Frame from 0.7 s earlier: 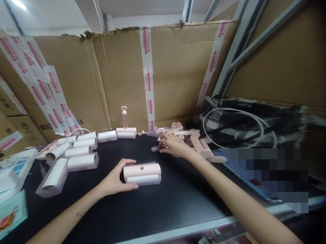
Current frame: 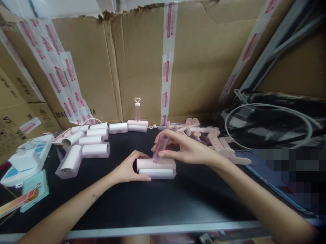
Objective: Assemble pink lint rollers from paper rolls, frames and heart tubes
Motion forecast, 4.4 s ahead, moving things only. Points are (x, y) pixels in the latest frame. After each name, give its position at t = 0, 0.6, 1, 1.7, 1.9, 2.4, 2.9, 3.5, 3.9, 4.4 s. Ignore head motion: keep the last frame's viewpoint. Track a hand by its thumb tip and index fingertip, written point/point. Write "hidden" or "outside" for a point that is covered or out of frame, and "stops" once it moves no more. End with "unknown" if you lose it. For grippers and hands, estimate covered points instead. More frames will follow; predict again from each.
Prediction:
pink lint roller head with white roll: (156, 167) (154, 171) (152, 167) (164, 179) (158, 178) (156, 177) (157, 176) (156, 176) (158, 178) (161, 179)
translucent purple roller cover: (157, 176) (155, 180) (154, 176) (164, 191) (158, 189) (156, 187) (156, 186) (156, 185) (158, 188) (161, 188)
translucent pink handle tube: (159, 149) (157, 155) (152, 150) (160, 157) (154, 153) (152, 156) (153, 155) (153, 155) (156, 156) (157, 156)
pink heart-shaped handle cap: hidden hidden (178, 136) (172, 124) (162, 129) (156, 133) stops
left hand: (149, 180)/(148, 158) (146, 180)/(145, 159) (138, 181)/(141, 153) (142, 124)/(166, 147) (139, 123)/(165, 147) (139, 123)/(157, 146) (137, 126)/(161, 149) (144, 126)/(158, 149) (156, 128)/(156, 150) (147, 129)/(157, 150)
right hand: (162, 153)/(157, 145) (161, 162)/(149, 147) (180, 130)/(180, 130) (168, 120)/(163, 117) (156, 138)/(150, 130) (152, 141)/(145, 134) (151, 133)/(148, 140) (150, 132)/(152, 144) (148, 137)/(145, 146) (157, 132)/(142, 128)

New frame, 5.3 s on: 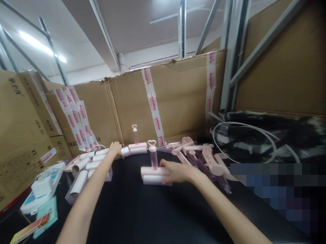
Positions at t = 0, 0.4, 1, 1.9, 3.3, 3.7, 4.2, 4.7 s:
pink lint roller head with white roll: (154, 174) (132, 160) (120, 149) stops
translucent purple roller cover: (155, 181) (132, 164) (120, 153) stops
translucent pink handle tube: (154, 160) (130, 148) (119, 139) stops
pink heart-shaped handle cap: (152, 145) (128, 137) (117, 130) stops
white paper roll: (122, 151) (132, 192) (138, 204) (149, 166) (150, 178) (147, 190) (148, 193) (147, 189)
translucent purple roller cover: (123, 155) (137, 197) (140, 212) (149, 170) (129, 172) stops
round pink end cap: hidden hidden hidden hidden hidden (165, 181) (148, 180) (146, 177)
left hand: (125, 153)/(122, 147) (131, 209)/(130, 184) (138, 223)/(141, 190) (146, 168)/(155, 157) (145, 181)/(141, 162) (153, 194)/(148, 178) (154, 197)/(143, 169) (151, 193)/(151, 177)
right hand: (166, 182)/(161, 168) (138, 163)/(138, 155) (124, 150)/(124, 146) (164, 152)/(155, 159) (149, 182)/(147, 163) (164, 185)/(166, 176) (151, 186)/(149, 183) (155, 177)/(150, 166)

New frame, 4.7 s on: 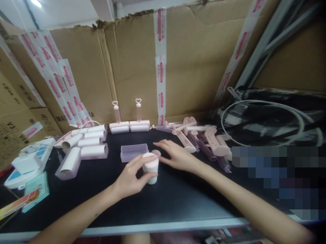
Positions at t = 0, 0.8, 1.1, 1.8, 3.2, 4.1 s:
white paper roll: (151, 169) (146, 154) (145, 154) (136, 153) (139, 160) (133, 154)
round pink end cap: (149, 157) (134, 147) (134, 147) (127, 140) hidden hidden
round pink end cap: (156, 153) (158, 161) (157, 161) (146, 166) (149, 176) hidden
pink plastic roller frame: (184, 140) (184, 140) (184, 140) (184, 140) (158, 197) (168, 153)
left hand: (154, 173)/(156, 157) (136, 143)/(142, 144) (136, 143)/(141, 144) (138, 146)/(140, 145) (143, 156)/(128, 145) (136, 148)/(126, 142)
right hand: (158, 156)/(152, 145) (160, 169)/(163, 170) (160, 169)/(158, 166) (160, 177)/(148, 173) (154, 166)/(152, 159) (163, 141)/(154, 142)

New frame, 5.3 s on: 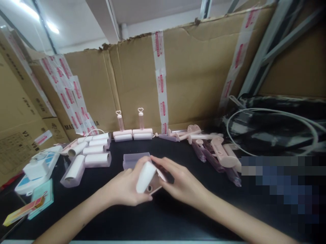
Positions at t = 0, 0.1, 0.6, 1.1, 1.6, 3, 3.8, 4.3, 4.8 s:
white paper roll: (146, 177) (145, 181) (144, 200) (147, 194) (145, 172) (150, 180) (150, 179) (152, 180) (145, 181)
translucent purple roller cover: (135, 161) (135, 161) (135, 161) (135, 161) (135, 161) (150, 187) (150, 185) (151, 185) (141, 188)
pink plastic roller frame: (156, 181) (154, 185) (155, 199) (156, 184) (154, 163) (149, 172) (149, 171) (150, 172) (144, 173)
translucent pink handle tube: hidden hidden hidden hidden hidden hidden hidden (200, 152) (190, 154)
left hand: (149, 197)/(151, 159) (144, 198)/(151, 165) (137, 217)/(150, 184) (136, 205)/(147, 170) (152, 189)/(139, 146) (142, 183)/(139, 159) (142, 184)/(142, 165) (142, 184)/(143, 166) (138, 186)/(141, 164)
right hand: (160, 176)/(150, 158) (160, 181)/(150, 166) (161, 195)/(161, 198) (159, 191)/(145, 172) (154, 168)/(149, 161) (212, 134)/(211, 136) (196, 142)/(201, 138) (197, 133)/(198, 133) (182, 150)/(190, 152)

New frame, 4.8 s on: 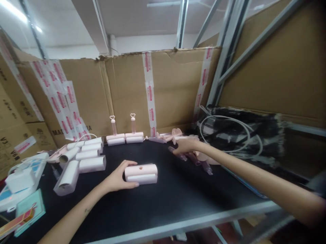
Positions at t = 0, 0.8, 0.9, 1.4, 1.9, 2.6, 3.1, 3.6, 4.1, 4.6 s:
white paper roll: (142, 178) (143, 178) (143, 177) (144, 184) (145, 185) (140, 184) stops
translucent purple roller cover: (142, 181) (145, 181) (145, 180) (146, 187) (146, 188) (141, 188) stops
pink plastic roller frame: (141, 169) (140, 173) (139, 173) (139, 178) (142, 178) (140, 175) (139, 175) (142, 177) stops
translucent pink handle tube: (176, 152) (137, 154) (142, 155) (143, 158) (143, 163) (138, 162) stops
pink heart-shaped handle cap: hidden hidden hidden hidden (164, 153) (136, 141) (137, 146) stops
left hand: (135, 183)/(136, 163) (141, 183)/(134, 162) (142, 183)/(134, 162) (138, 183)/(136, 163) (155, 156)/(150, 150) (127, 141)/(142, 161) (136, 143)/(140, 162) (137, 143)/(140, 163) (132, 142)/(140, 164) (133, 141)/(138, 162)
right hand: (170, 149)/(176, 150) (138, 163)/(142, 161) (139, 163)/(144, 162) (139, 164)/(150, 167) (159, 149)/(161, 145) (137, 146)/(137, 146) (136, 152)/(137, 152) (136, 148)/(139, 151) (133, 149)/(134, 149) (130, 150)/(117, 156)

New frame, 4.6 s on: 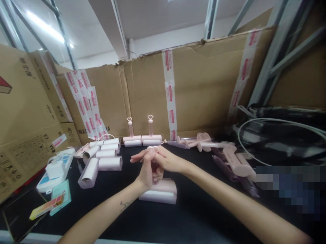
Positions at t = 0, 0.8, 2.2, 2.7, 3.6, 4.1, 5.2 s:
white paper roll: (158, 195) (156, 194) (134, 147) stops
translucent purple roller cover: (158, 199) (155, 199) (135, 150) stops
pink plastic roller frame: (159, 186) (156, 186) (134, 143) stops
translucent pink handle tube: (155, 171) (156, 171) (132, 135) stops
pink heart-shaped handle cap: (153, 150) (156, 152) (130, 124) stops
white paper roll: (110, 163) (110, 163) (159, 174) (170, 171) (182, 159) (163, 187) (161, 184)
translucent purple roller cover: (111, 168) (111, 168) (160, 181) (162, 158) (143, 167) (138, 170) (138, 170)
round pink end cap: hidden hidden hidden hidden (175, 166) (178, 166) (160, 176)
left hand: (150, 146)/(156, 169) (146, 146)/(163, 164) (148, 182)/(150, 165) (157, 170)/(169, 168) (137, 175)/(137, 156) (172, 190)/(161, 161) (164, 187)/(163, 161)
right hand: (147, 155)/(133, 161) (164, 195)/(158, 171) (166, 156)/(166, 153) (170, 152)/(162, 154) (173, 159)/(168, 146) (180, 182)/(171, 173) (176, 155)/(168, 156)

